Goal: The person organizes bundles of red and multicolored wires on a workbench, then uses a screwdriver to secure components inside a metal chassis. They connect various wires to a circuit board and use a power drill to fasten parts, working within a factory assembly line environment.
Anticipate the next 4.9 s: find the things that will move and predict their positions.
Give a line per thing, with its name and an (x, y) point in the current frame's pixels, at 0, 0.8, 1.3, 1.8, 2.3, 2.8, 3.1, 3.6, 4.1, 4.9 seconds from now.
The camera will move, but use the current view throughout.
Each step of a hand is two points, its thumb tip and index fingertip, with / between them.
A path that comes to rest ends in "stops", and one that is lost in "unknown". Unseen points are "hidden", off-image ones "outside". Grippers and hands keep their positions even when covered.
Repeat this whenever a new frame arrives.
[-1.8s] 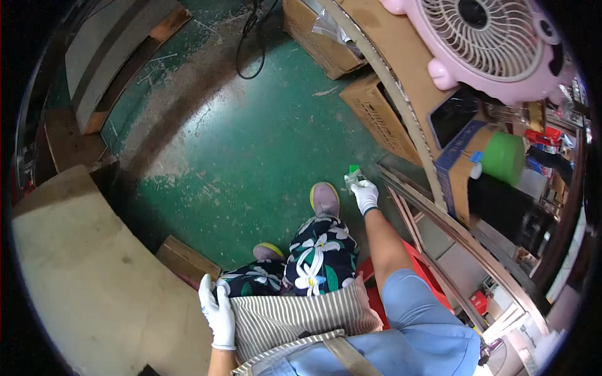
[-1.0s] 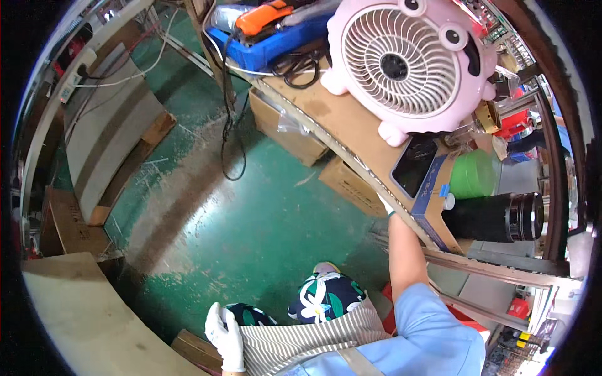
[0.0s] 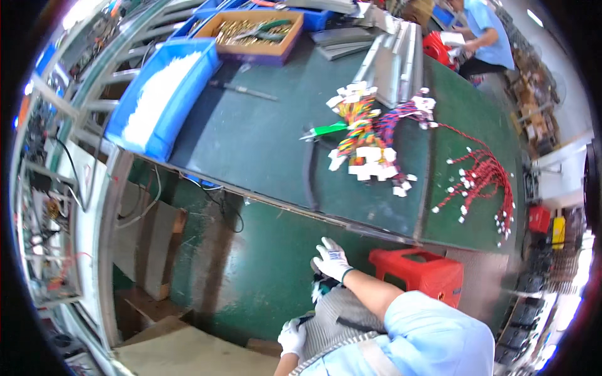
black-handled cutters: (313, 160) (288, 177) (366, 198) (366, 186) (361, 174) (360, 162) (389, 170) (394, 165) (368, 154) (403, 177)
yellow, orange and green wire bundle: (361, 132) (361, 132) (361, 132) (356, 126) (366, 126) (377, 114) (370, 116) stops
purple and red wire bundle: (393, 127) (393, 127) (393, 127) (393, 127) (393, 127) (393, 127) (393, 127) (388, 125) (355, 122) (363, 102)
left hand: (301, 325)/(297, 322) (290, 179)/(279, 166) (380, 182)/(376, 149) (366, 152)/(334, 122) (353, 146)/(334, 131) (351, 142)/(337, 126) (307, 117)/(299, 103) (377, 138)/(360, 134) (351, 138)/(346, 143) (335, 99)/(320, 93)
right hand: (316, 258)/(320, 245) (379, 204)/(370, 188) (356, 156)/(354, 143) (405, 174)/(400, 133) (403, 143)/(385, 119) (400, 137)/(386, 123) (418, 170)/(417, 135) (415, 171)/(427, 137) (391, 160)/(396, 120) (409, 192)/(422, 166)

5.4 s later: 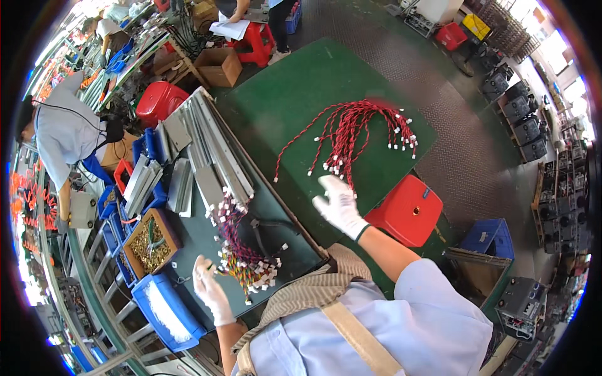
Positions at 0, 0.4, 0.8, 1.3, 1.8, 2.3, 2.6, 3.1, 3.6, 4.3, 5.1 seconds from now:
red and black twisted wire bundle: (357, 120) (352, 122) (358, 131) (366, 131) (343, 186) (222, 262) (216, 275) (224, 270) stops
green tag with tie: hidden hidden (216, 298) (216, 298) (191, 307) (226, 369) (236, 370) (277, 368) (329, 333) hidden hidden
left hand: (199, 267)/(200, 257) (208, 298)/(207, 291) (251, 288)/(224, 287) (241, 256)/(207, 261) (203, 296)/(190, 294) (237, 366)/(226, 362) (247, 368)/(237, 367) (281, 368)/(277, 364) (324, 348)/(319, 345) (320, 337)/(313, 337) (328, 337)/(325, 336)
right hand: (318, 198)/(323, 182) (372, 132)/(367, 107) (369, 116)/(360, 103) (379, 127)/(380, 128) (294, 138)/(259, 118) (200, 271)/(203, 257) (184, 283)/(185, 276) (273, 358)/(277, 357) (321, 331)/(324, 330) (298, 218)/(302, 212) (301, 279)/(297, 275)

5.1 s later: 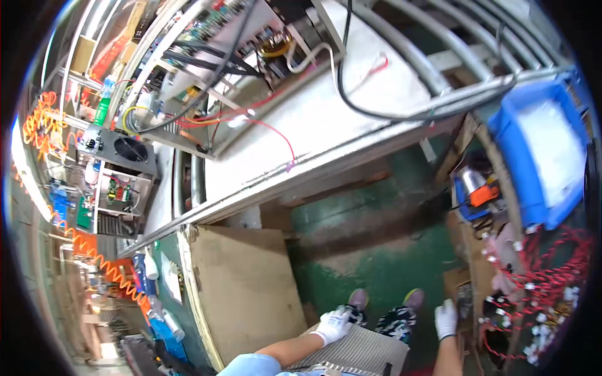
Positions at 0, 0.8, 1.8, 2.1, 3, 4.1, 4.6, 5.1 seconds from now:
black power cable: (381, 116) (375, 112) (341, 56) (334, 45) outside (388, 15) (372, 20) (327, 14)
left hand: (350, 323)/(349, 313) (136, 106)/(125, 96) outside unknown
right hand: (440, 309)/(445, 302) (379, 128)/(391, 97) unknown

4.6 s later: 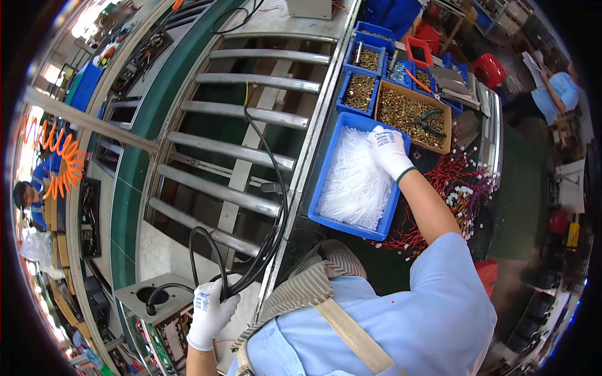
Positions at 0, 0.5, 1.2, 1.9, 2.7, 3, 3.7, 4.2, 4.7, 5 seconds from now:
black power cable: (235, 273) (221, 290) (216, 307) (222, 310) (199, 334) (201, 339) (207, 328) (216, 304) (182, 282) (192, 257)
white zip tie: hidden hidden hidden (253, 313) (239, 348) (236, 343) (233, 320) (231, 304) (197, 287) hidden
left hand: (235, 297)/(231, 292) (250, 311)/(240, 300) (250, 315)/(243, 318) (207, 294)/(195, 288) (229, 343)/(222, 334) (221, 349)/(228, 338) (213, 325)/(217, 317) (247, 332)/(247, 328) (202, 296)/(196, 288) (215, 351)/(210, 348)
right hand: (372, 142)/(370, 141) (383, 131)/(387, 129) (228, 326)/(226, 317) (240, 303)/(213, 290) (235, 343)/(203, 314) (238, 344)/(206, 312) (239, 316)/(212, 313) (245, 298)/(214, 277) (216, 257)/(214, 260) (144, 223)/(148, 223)

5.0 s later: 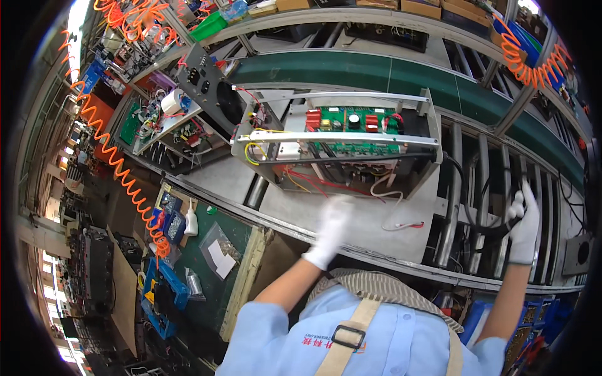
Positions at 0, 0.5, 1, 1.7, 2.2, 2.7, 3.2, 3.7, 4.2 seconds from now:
black power cable: (489, 221) (414, 96) (464, 117) stops
red lead wires: (315, 185) (313, 196) (303, 205) (289, 224) (292, 210) (307, 215) (298, 218) (291, 205) (318, 213)
left hand: (347, 211)/(346, 202) (279, 174)/(281, 169) (330, 264)/(332, 254) (269, 166)/(270, 162) (271, 163)/(276, 158) (279, 167)/(279, 161) (270, 189)/(267, 185) (298, 201)/(302, 201) (309, 188)/(306, 191)
right hand: (525, 184)/(520, 183) (419, 111)/(424, 82) (310, 230)/(311, 223) (311, 264)/(312, 275) (307, 220)/(300, 222) (294, 172)/(291, 169) (296, 206)/(294, 214) (297, 210)/(293, 216) (379, 329)/(373, 328)

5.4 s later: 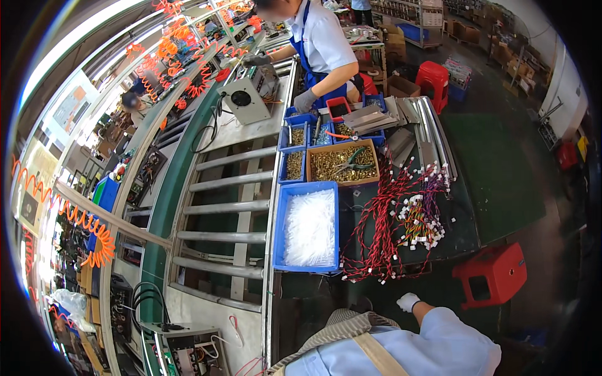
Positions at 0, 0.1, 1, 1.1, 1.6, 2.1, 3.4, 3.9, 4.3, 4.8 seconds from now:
red plastic stool: (493, 274) (493, 274) (493, 274) (493, 274) (493, 274) (496, 277) (383, 327) (381, 325) stops
left hand: outside outside (329, 189)/(325, 180) (326, 192)/(323, 183) (294, 237)/(292, 230) (357, 318)/(352, 315) outside outside unknown
right hand: (397, 303)/(401, 306) (384, 304)/(386, 309) (408, 343)/(410, 342) (406, 348)/(407, 347) (484, 292)/(485, 295) (496, 275)/(510, 267) (375, 342)/(395, 339) (361, 316)/(362, 311) (431, 206)/(432, 198) (371, 186)/(370, 177)

